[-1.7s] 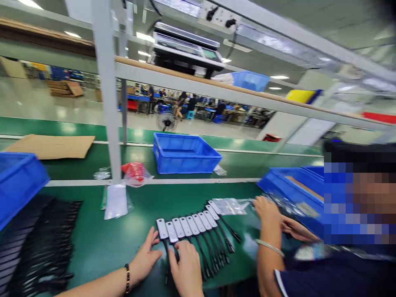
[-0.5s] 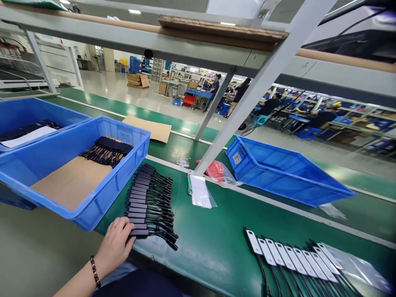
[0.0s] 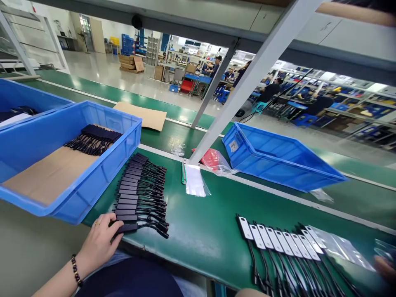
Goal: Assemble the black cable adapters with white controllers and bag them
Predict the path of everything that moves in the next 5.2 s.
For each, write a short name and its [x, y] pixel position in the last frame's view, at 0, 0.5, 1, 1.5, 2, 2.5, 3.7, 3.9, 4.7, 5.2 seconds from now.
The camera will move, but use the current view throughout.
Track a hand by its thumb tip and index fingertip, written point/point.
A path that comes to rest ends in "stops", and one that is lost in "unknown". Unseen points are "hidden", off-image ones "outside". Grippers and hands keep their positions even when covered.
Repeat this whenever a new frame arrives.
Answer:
black cable adapter with white controller: [135, 227] [152, 207] [184, 201] [178, 203] [176, 204] [177, 204] [179, 203] [179, 203] [176, 200] [175, 200]
clear protective film strip: hidden hidden hidden hidden hidden hidden hidden hidden [188, 198] [191, 190]
left hand: [118, 232]/[122, 227] [149, 204]/[148, 197] [186, 189]/[187, 186] [178, 187]/[181, 187] [176, 186]/[184, 195] [177, 187]/[183, 197] [178, 187]/[185, 197] [178, 187]/[184, 196] [173, 183]/[180, 189] [173, 183]/[180, 189]

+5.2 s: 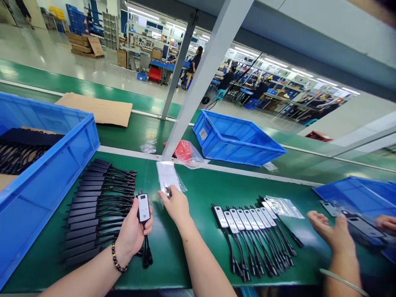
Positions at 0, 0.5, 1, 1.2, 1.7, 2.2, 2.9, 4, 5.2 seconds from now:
black cable adapter with white controller: [144, 219] [149, 220] [148, 223] [148, 222] [153, 222] [148, 212] [153, 219] [172, 251] [163, 250]
clear plastic bag: hidden hidden hidden [169, 179] [173, 183] [182, 196] [178, 213] [189, 211] [173, 220]
left hand: [140, 198]/[150, 202] [143, 201]/[153, 204] [146, 202]/[156, 206] [146, 202]/[154, 207] [154, 235]/[161, 210] [155, 213]/[159, 204] [160, 225]/[167, 216] [178, 265]/[188, 251] [172, 255]/[165, 227]
right hand: [161, 192]/[167, 193] [148, 227]/[152, 230] [185, 185]/[183, 188] [180, 184]/[175, 180] [187, 173]/[184, 174] [191, 181]/[193, 186] [195, 209]/[182, 199] [200, 213]/[192, 223] [183, 243]/[176, 243]

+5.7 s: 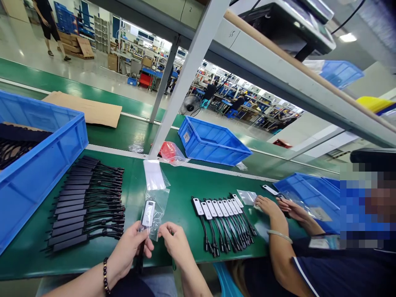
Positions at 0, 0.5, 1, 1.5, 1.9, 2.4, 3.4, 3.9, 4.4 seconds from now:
black cable adapter with white controller: [146, 226] [148, 228] [151, 229] [148, 235] [150, 238] [154, 218] [198, 220] [199, 221] [196, 217]
clear plastic bag: [155, 210] [159, 214] [155, 218] [156, 235] [158, 236] [160, 218] [203, 220] [203, 222] [197, 212]
left hand: [151, 227]/[153, 230] [148, 243]/[145, 227] [153, 240]/[156, 235] [157, 236]/[160, 244] [160, 245]/[160, 242] [165, 226]/[164, 218] [120, 272]/[128, 260] unknown
right hand: [161, 224]/[161, 235] [159, 224]/[160, 227] [157, 235]/[157, 238] [162, 233]/[166, 237] [163, 208]/[163, 221] [163, 214]/[166, 220] [206, 212]/[205, 216] [209, 218]/[209, 221] [186, 216]/[188, 218]

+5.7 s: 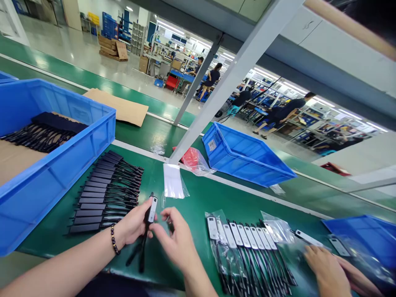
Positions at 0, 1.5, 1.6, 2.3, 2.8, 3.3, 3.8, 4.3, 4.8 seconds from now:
black cable adapter with white controller: [149, 220] [149, 216] [149, 217] [149, 217] [149, 217] [149, 217] [149, 218] [149, 217] [146, 213]
left hand: [152, 198]/[157, 212] [151, 196]/[157, 205] [152, 195]/[157, 205] [151, 195]/[157, 205] [151, 195]/[156, 206] [151, 195]/[158, 205] [152, 195]/[158, 205] [152, 195]/[158, 205] [147, 191]/[154, 200]
right hand: [159, 223]/[160, 218] [164, 197]/[162, 207] [164, 197]/[163, 208] [163, 197]/[164, 208] [165, 198]/[164, 207] [164, 197]/[162, 205] [164, 197]/[162, 206] [164, 198]/[162, 207] [166, 198]/[166, 211]

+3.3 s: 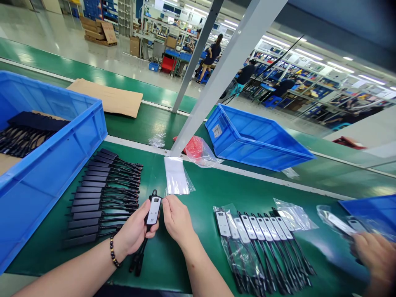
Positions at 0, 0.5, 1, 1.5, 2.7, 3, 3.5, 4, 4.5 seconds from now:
black cable adapter with white controller: [150, 224] [150, 224] [150, 223] [146, 219] [153, 222] [155, 223] [152, 251] [135, 272] [149, 278]
clear plastic bag: hidden hidden hidden hidden [174, 175] [175, 176] [177, 207] [183, 213] [177, 228]
clear plastic bag: hidden hidden hidden hidden hidden hidden [177, 209] [185, 217] [177, 232]
left hand: [150, 200]/[159, 210] [150, 200]/[159, 210] [151, 200]/[159, 210] [145, 196]/[154, 204] [159, 232]/[165, 207] [161, 229]/[165, 209] [160, 255]/[163, 249] [142, 278]/[146, 268] [152, 288]/[159, 258]
right hand: [165, 200]/[164, 209] [165, 200]/[163, 210] [166, 200]/[164, 210] [168, 201]/[169, 216] [182, 180]/[183, 183] [180, 186]/[181, 188] [187, 208]/[191, 218] [171, 231]/[171, 232] [178, 243]/[178, 250]

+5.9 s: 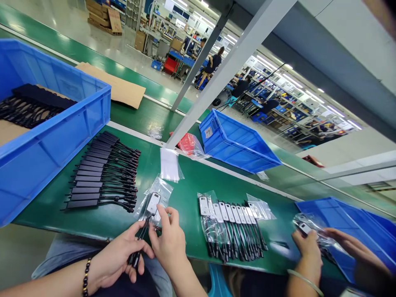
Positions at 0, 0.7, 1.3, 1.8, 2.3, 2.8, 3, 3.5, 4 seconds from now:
black cable adapter with white controller: [149, 216] [158, 217] [160, 220] [180, 213] [196, 212] [185, 208] stops
black cable adapter with white controller: [95, 203] [95, 203] [95, 203] [95, 203] [95, 203] [95, 203] [94, 210] [118, 211] [123, 223]
clear plastic bag: [153, 203] [160, 213] [166, 222] [191, 218] [204, 215] [200, 218] stops
left hand: [149, 238]/[149, 222] [153, 231]/[156, 224] [160, 244]/[162, 239] [159, 261]/[162, 242] [139, 266]/[147, 256] [72, 212]/[69, 205] [70, 219]/[71, 215] [105, 190]/[105, 181] [122, 206]/[134, 212]
right hand: [156, 225]/[157, 207] [155, 245]/[148, 236] [165, 217]/[172, 228] [192, 210]/[196, 217] [209, 210]/[211, 212] [182, 206]/[184, 211] [137, 212]/[134, 211] [125, 222]/[132, 235] [140, 224]/[140, 221]

